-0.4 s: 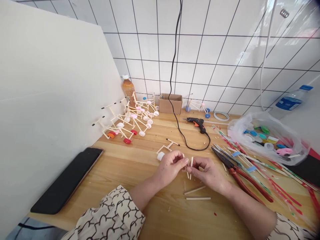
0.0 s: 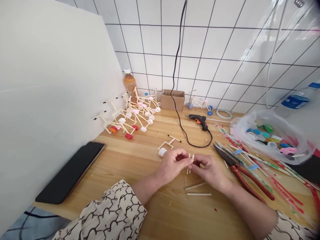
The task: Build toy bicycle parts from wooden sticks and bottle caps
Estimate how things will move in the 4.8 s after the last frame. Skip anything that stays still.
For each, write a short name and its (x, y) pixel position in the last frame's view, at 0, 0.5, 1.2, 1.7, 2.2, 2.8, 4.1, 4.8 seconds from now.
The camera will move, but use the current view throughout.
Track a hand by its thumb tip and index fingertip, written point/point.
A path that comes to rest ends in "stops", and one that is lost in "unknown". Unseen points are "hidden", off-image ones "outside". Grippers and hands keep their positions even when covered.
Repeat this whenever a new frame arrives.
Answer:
pair of short wooden sticks: (190, 164) (191, 160) (195, 155) (195, 154) (194, 154) (191, 155) (187, 154) (186, 154)
long wooden stick: (195, 186) (195, 186) (195, 186) (195, 186) (195, 186) (195, 186) (212, 169) hidden
long wooden stick: (199, 195) (199, 195) (199, 195) (199, 195) (199, 195) (199, 195) (195, 189) (207, 165)
left hand: (193, 160)/(189, 162) (191, 161)/(193, 163) (175, 149)/(170, 137) (172, 153)/(168, 143) (191, 157)/(190, 152) (191, 156)/(192, 157) (188, 156)/(189, 159) (187, 156)/(187, 158)
right hand: (186, 165)/(192, 171) (191, 161)/(192, 168) (193, 158)/(194, 164) (194, 157)/(195, 163) (193, 157)/(192, 163) (191, 158)/(187, 161) (199, 190)/(196, 194) (212, 163)/(214, 171)

